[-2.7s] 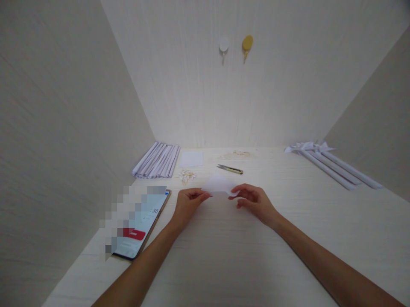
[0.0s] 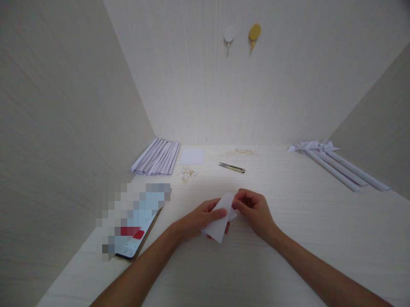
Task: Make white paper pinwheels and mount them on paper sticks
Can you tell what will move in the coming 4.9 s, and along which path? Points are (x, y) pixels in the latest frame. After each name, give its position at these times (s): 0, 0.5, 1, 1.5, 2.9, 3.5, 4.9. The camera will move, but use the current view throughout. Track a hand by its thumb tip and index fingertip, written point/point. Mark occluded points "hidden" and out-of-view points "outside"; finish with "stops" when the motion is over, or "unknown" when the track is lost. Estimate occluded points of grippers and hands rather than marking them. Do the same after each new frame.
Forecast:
white paper sheet: (220, 218) (224, 223) (226, 214) (226, 215) (229, 220) stops
left hand: (227, 210)/(233, 208) (226, 206)/(236, 230) (231, 210)/(224, 213) (231, 211)/(221, 217) (234, 216)/(221, 220) (235, 218)/(221, 220) (235, 220)/(221, 219)
right hand: (230, 201)/(235, 205) (228, 206)/(232, 212) (226, 204)/(230, 213) (234, 204)/(227, 210) (234, 201)/(230, 218) (235, 202)/(228, 218) (237, 201)/(227, 213)

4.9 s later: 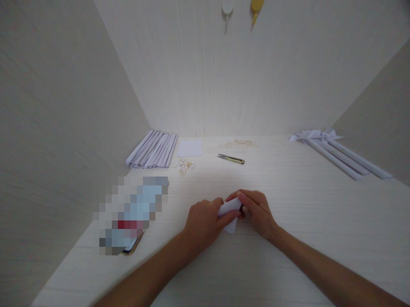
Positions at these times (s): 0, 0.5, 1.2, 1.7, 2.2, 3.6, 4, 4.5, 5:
white paper sheet: (230, 212) (231, 210) (230, 212) (229, 203) (210, 193) (206, 193) (206, 192) stops
left hand: (235, 211)/(220, 211) (236, 210)/(223, 207) (235, 210)/(222, 210) (224, 196)/(218, 203) (199, 174)/(202, 179) (196, 173)/(200, 173) (196, 173)/(200, 173) (197, 173)/(201, 168) (197, 178)/(204, 166)
right hand: (237, 192)/(226, 205) (246, 186)/(226, 201) (235, 190)/(225, 205) (240, 182)/(233, 196) (225, 194)/(226, 201) (221, 204)/(224, 209) (222, 203)/(224, 210) (225, 203)/(224, 207) (226, 201)/(225, 205)

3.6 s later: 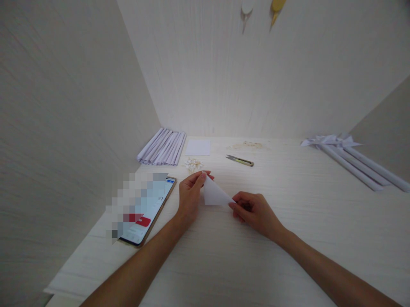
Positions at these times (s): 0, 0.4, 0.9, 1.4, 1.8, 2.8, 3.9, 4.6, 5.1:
white paper sheet: (215, 194) (215, 192) (216, 190) (218, 191) (218, 194) (218, 197) (216, 198) (220, 192) (225, 207)
left hand: (206, 173)/(210, 173) (206, 173)/(210, 172) (208, 172)/(212, 168) (209, 178)/(216, 166) (210, 179)/(219, 175) (212, 181)/(219, 181) (206, 177)/(215, 184) (219, 186)/(218, 172) (230, 193)/(227, 185)

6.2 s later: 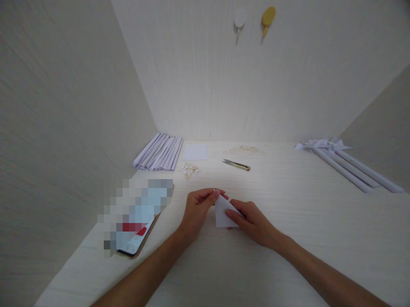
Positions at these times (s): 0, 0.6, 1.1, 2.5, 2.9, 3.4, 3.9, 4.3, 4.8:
white paper sheet: (225, 213) (219, 195) (223, 194) (229, 196) (229, 195) (231, 196) (229, 197) (228, 199) (235, 197)
left hand: (221, 191)/(225, 194) (201, 179)/(204, 179) (203, 182)/(207, 180) (208, 186)/(213, 184) (207, 185)/(211, 184) (209, 186)/(212, 185) (207, 185)/(213, 185) (208, 185)/(212, 186) (216, 189)/(218, 191)
right hand: (224, 211)/(230, 221) (234, 195)/(228, 194) (245, 188)/(237, 185) (245, 186)/(242, 189) (249, 183)/(241, 184) (248, 183)/(240, 184) (248, 184)/(240, 188) (247, 187)/(239, 191) (250, 183)/(244, 189)

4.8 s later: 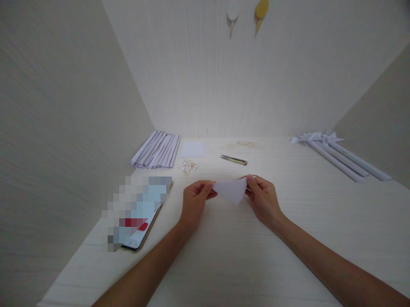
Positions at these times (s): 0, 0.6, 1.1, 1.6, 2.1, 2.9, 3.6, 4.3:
white paper sheet: (233, 189) (236, 207) (234, 205) (236, 198) (229, 189) (226, 192) stops
left hand: (214, 183)/(216, 185) (230, 199)/(226, 207) (228, 198)/(223, 205) (229, 198)/(224, 205) (224, 191)/(219, 200) (219, 185)/(223, 200) (223, 187)/(227, 202) (225, 188)/(227, 202)
right hand: (247, 176)/(242, 182) (237, 184)/(239, 195) (233, 186)/(240, 197) (234, 188)/(237, 194) (230, 187)/(236, 199) (229, 191)/(234, 203) stops

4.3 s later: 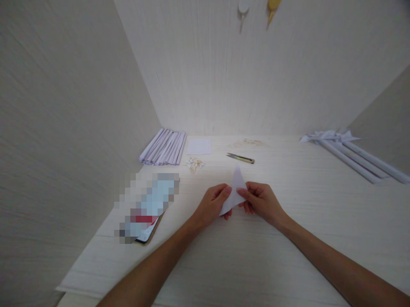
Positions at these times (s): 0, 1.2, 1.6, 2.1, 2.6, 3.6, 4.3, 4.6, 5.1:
white paper sheet: (235, 191) (235, 191) (234, 190) (235, 190) (230, 201) (231, 204) (231, 205) (234, 210) (235, 213)
left hand: (232, 186)/(234, 200) (232, 185)/(234, 200) (232, 185)/(232, 198) (232, 188)/(228, 200) (236, 195)/(234, 199) (234, 188)/(229, 206) (231, 184)/(221, 197) (223, 178)/(216, 198) (231, 183)/(222, 198)
right hand: (236, 189)/(241, 201) (237, 189)/(242, 199) (238, 189)/(243, 199) (238, 190)/(241, 200) (232, 199)/(241, 209) (233, 199)/(241, 208) (233, 202)/(243, 209) (236, 205)/(243, 211) (236, 208)/(244, 213)

